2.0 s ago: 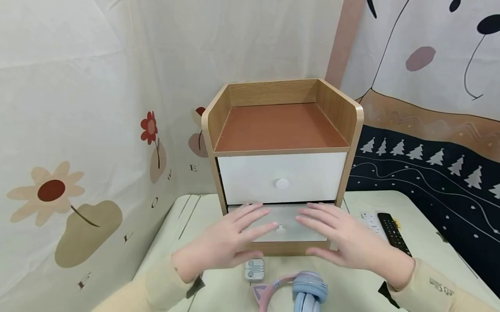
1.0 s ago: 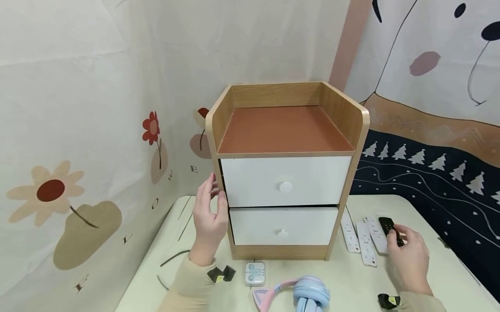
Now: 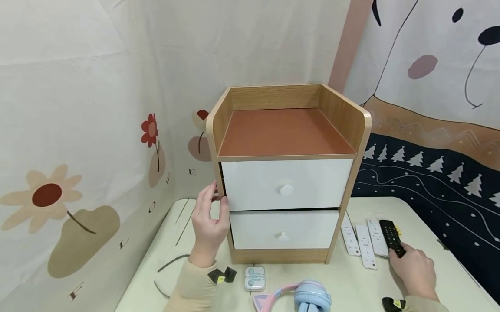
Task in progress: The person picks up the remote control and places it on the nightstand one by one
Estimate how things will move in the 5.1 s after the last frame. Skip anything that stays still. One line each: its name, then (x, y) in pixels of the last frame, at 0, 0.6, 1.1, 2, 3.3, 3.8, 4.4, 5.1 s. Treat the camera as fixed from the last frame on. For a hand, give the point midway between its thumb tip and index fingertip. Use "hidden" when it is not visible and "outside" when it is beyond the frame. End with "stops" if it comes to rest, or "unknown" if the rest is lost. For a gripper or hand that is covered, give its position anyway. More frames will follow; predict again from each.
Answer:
black remote control: (392, 238) (391, 239) (396, 235) (386, 197) (319, 152) (297, 144) (280, 138) (261, 128)
right hand: (394, 251) (392, 256) (394, 247) (382, 215) (328, 174) (301, 165) (277, 151) (255, 139)

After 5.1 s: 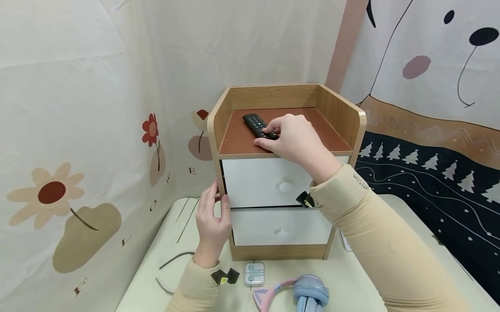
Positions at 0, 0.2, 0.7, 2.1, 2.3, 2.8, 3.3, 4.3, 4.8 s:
right hand: (254, 138) (251, 137) (246, 134) (290, 144) (319, 154) (364, 177) (367, 203) (373, 233) (370, 241)

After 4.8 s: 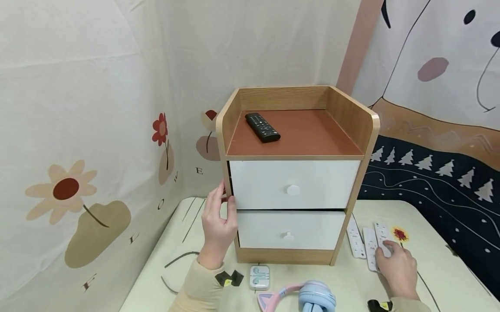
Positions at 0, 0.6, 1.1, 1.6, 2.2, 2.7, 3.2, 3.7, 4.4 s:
white remote control: (384, 239) (383, 239) (382, 238) (384, 227) (378, 201) (395, 174) (371, 161) (320, 153) (298, 140)
right hand: (379, 248) (380, 248) (380, 249) (380, 235) (376, 216) (393, 197) (374, 187) (324, 176) (299, 152)

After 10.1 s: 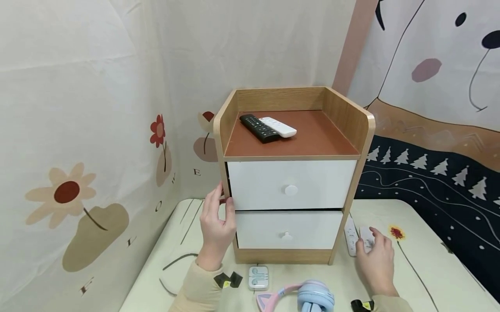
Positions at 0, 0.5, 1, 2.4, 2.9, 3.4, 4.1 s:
white remote control: (367, 240) (366, 242) (367, 242) (370, 239) (367, 221) (380, 197) (409, 181)
right hand: (362, 235) (361, 245) (362, 246) (364, 241) (363, 229) (379, 207) (406, 195)

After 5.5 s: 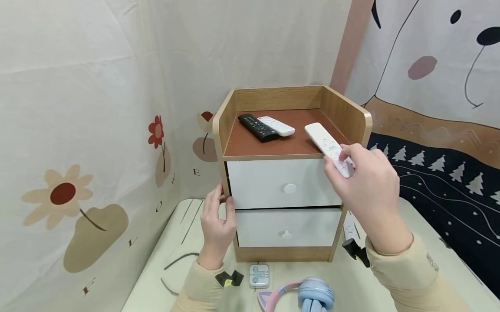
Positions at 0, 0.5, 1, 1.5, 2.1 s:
white remote control: (330, 150) (317, 141) (306, 134) (297, 129) (289, 125)
right hand: (332, 160) (319, 150) (306, 144) (295, 139) (285, 133)

